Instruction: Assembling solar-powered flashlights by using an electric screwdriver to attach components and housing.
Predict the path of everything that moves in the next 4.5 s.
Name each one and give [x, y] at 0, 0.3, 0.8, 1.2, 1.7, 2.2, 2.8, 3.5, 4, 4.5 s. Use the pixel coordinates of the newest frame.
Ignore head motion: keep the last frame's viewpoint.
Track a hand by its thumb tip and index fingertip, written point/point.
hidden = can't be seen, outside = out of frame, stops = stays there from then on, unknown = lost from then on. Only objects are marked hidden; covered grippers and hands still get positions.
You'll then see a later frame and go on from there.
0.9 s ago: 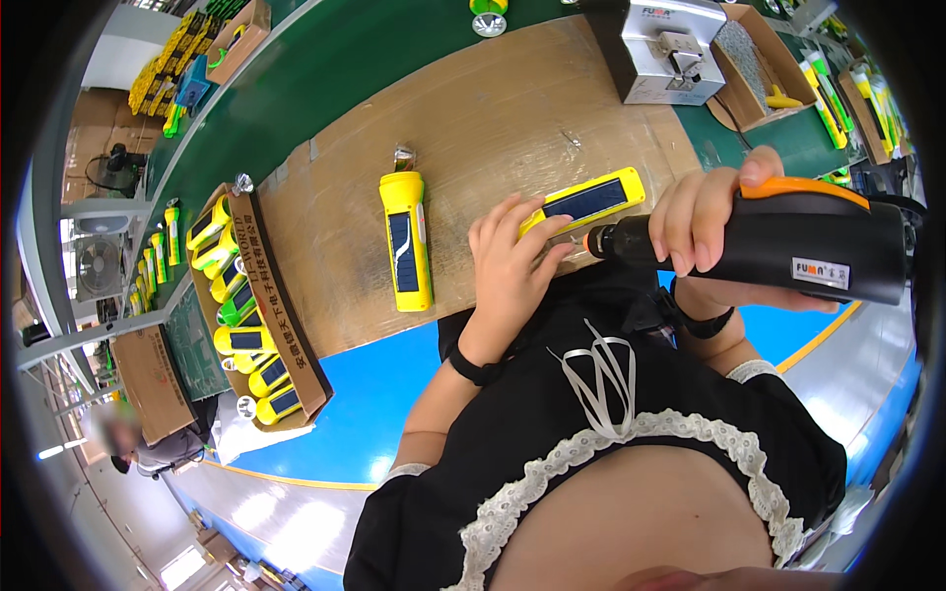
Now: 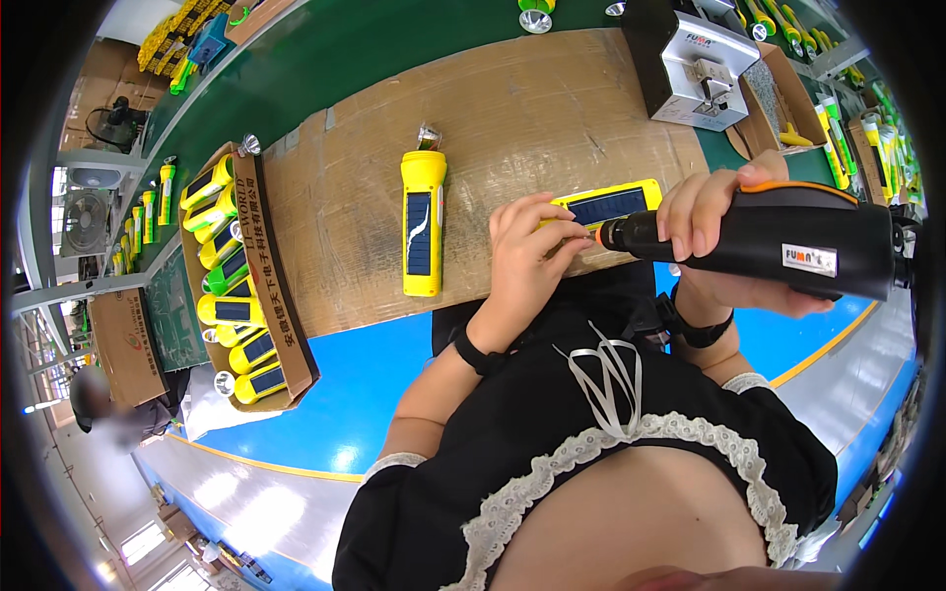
yellow and green solar flashlight: [594, 207] [594, 209] [594, 207] [594, 208] [593, 209] [591, 210] [587, 217] [591, 216] [590, 216] [600, 230]
black electric screwdriver: [761, 241] [764, 250] [763, 245] [761, 247] [759, 247] [752, 219] [716, 190] [664, 117] [653, 107] [790, 232]
right hand: [829, 344]/[758, 162] [832, 341]/[754, 158] [829, 353]/[760, 154] [830, 351]/[757, 156] [828, 349]/[751, 155] [818, 338]/[738, 125] [785, 306]/[691, 104] [587, 148]/[588, 87] [582, 145]/[578, 87] [776, 289]/[744, 123]

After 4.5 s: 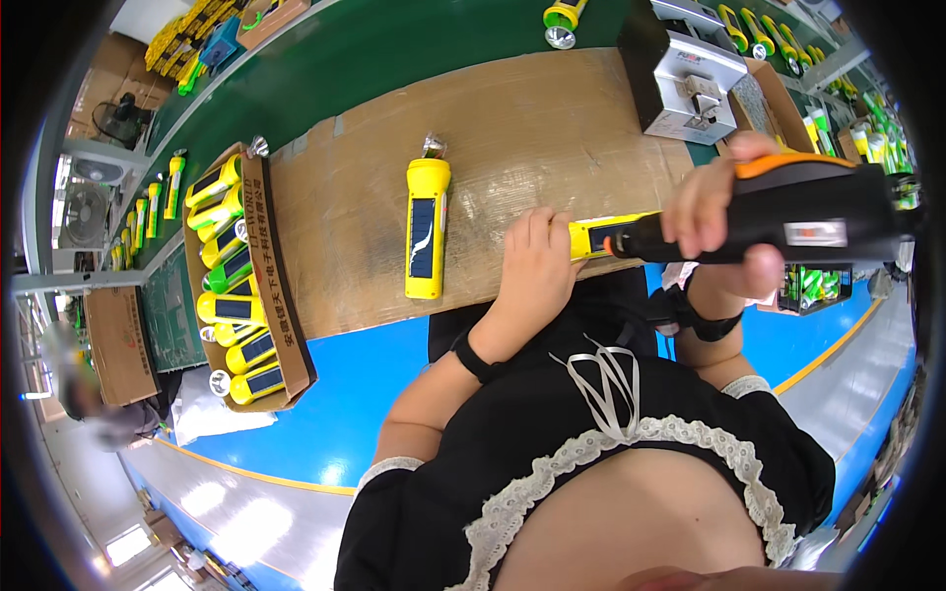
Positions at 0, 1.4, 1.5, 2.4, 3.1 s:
yellow and green solar flashlight: [596, 238] [587, 280] [587, 280] [518, 135] [503, 4]
black electric screwdriver: [769, 217] [772, 207] [772, 207] [768, 212] [744, 202]
left hand: [580, 262]/[571, 217] [522, 301]/[472, 336] [521, 302]/[469, 338] [425, 177]/[474, 164] [506, 7]/[461, 27]
right hand: [758, 268]/[724, 126] [723, 206]/[747, 162] [724, 206]/[745, 162] [736, 216]/[750, 163] [691, 204]/[724, 157]

